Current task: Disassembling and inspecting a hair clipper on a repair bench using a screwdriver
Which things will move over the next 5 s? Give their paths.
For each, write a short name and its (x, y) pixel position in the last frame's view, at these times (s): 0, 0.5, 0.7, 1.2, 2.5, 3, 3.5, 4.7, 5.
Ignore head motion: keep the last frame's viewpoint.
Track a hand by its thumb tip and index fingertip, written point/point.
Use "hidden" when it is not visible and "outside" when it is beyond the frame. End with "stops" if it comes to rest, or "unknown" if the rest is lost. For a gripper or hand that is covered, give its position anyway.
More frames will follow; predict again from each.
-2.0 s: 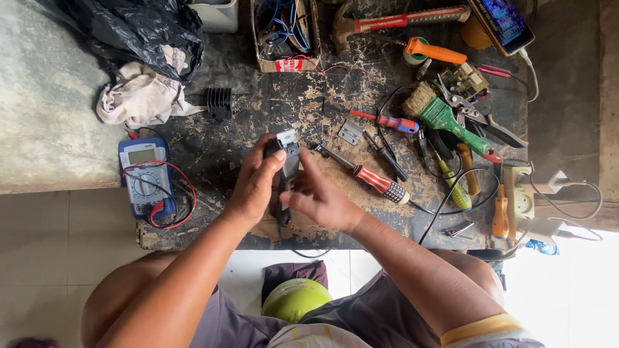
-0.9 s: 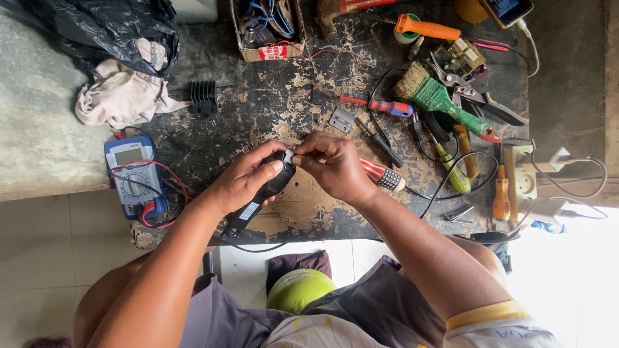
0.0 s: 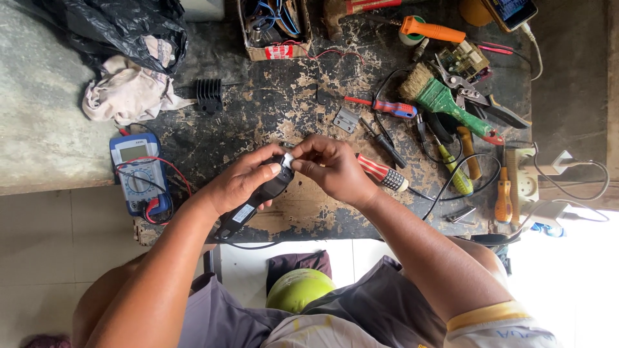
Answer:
black hair clipper: (254, 196) (256, 203) (257, 205) (258, 204) (243, 184) (248, 183) (240, 188) (255, 185) (258, 187)
small clipper cutting blade: (287, 160) (289, 171) (291, 174) (294, 172) hidden (295, 132) stops
black-handled screwdriver: (384, 144) (384, 144) (384, 144) (384, 144) (384, 144) (377, 140) (370, 137) (309, 180) (303, 176)
left hand: (277, 168)/(290, 163) (288, 182)/(299, 174) (288, 189)/(298, 178) (285, 183)/(297, 176) (261, 171)/(257, 151) (267, 162)/(270, 145) (263, 182)/(265, 154) (279, 190)/(270, 156) (282, 188)/(270, 156)
right hand: (289, 164)/(288, 158) (291, 165)/(291, 166) (288, 169)/(288, 170) (292, 167)/(293, 168) (319, 124)/(318, 115) (338, 111)/(337, 104) (377, 138)/(374, 131) (309, 188)/(308, 180) (301, 182)/(301, 172)

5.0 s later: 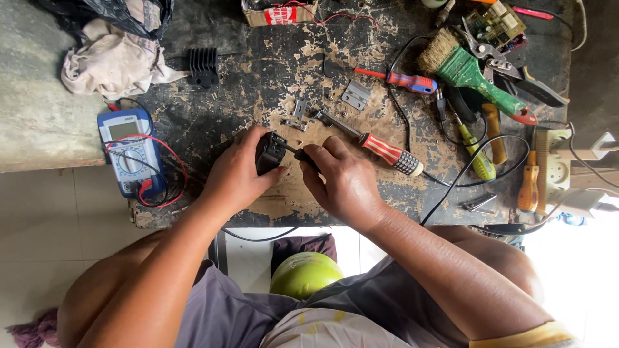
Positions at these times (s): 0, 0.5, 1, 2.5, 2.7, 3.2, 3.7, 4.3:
black-handled screwdriver: (306, 158) (305, 157) (305, 157) (306, 159) (305, 158) (313, 144) (379, 107) hidden
red and blue screwdriver: (393, 78) (393, 78) (393, 78) (393, 78) (393, 78) (393, 78) (393, 78) (366, 93)
left hand: (284, 171)/(272, 135) (284, 170)/(269, 133) (286, 171)/(267, 134) (289, 171)/(264, 133) (289, 171)/(264, 134) (289, 168)/(262, 133) (285, 166)/(256, 132) (273, 151)/(254, 125)
right hand: (304, 164)/(304, 153) (303, 165)/(304, 155) (301, 165)/(306, 158) (300, 165)/(306, 165) (298, 166)/(303, 164) (310, 152)/(311, 151) (395, 113)/(399, 107) (365, 122)/(370, 107)

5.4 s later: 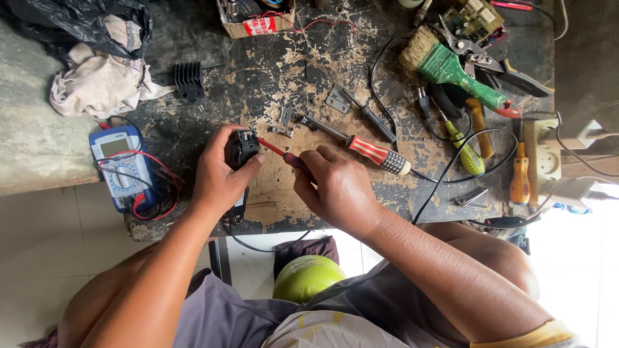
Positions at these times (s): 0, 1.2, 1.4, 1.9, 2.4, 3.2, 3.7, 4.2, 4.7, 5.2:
right hand: (299, 171)/(301, 167) (295, 172)/(293, 159) (302, 168)/(288, 159) (298, 165)/(290, 159) (287, 162)/(297, 139) (301, 163)/(303, 154) (305, 169)/(299, 153) (294, 172)/(293, 159) (287, 168)/(284, 156) (287, 168)/(284, 157)

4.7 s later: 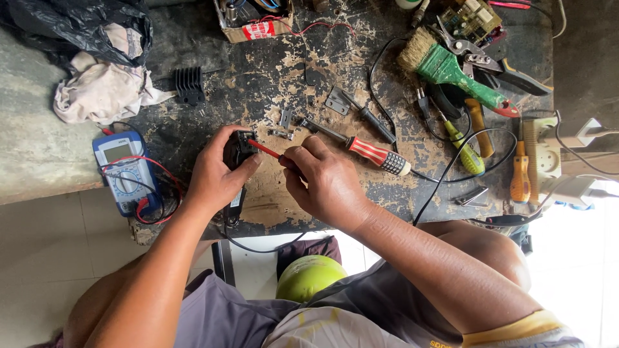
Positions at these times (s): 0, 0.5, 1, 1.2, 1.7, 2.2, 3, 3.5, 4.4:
right hand: (288, 171)/(284, 159) (287, 170)/(285, 160) (285, 166)/(285, 161) (293, 162)/(288, 161) (291, 171)/(292, 167) (290, 171)/(287, 160) (286, 177)/(276, 168) (294, 173)/(296, 172) (293, 172)/(286, 161)

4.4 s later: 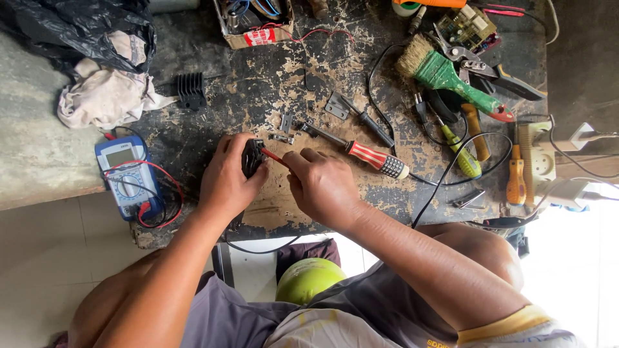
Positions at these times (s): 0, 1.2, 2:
right hand: (293, 176)/(287, 165) (297, 174)/(281, 153) (301, 170)/(283, 149)

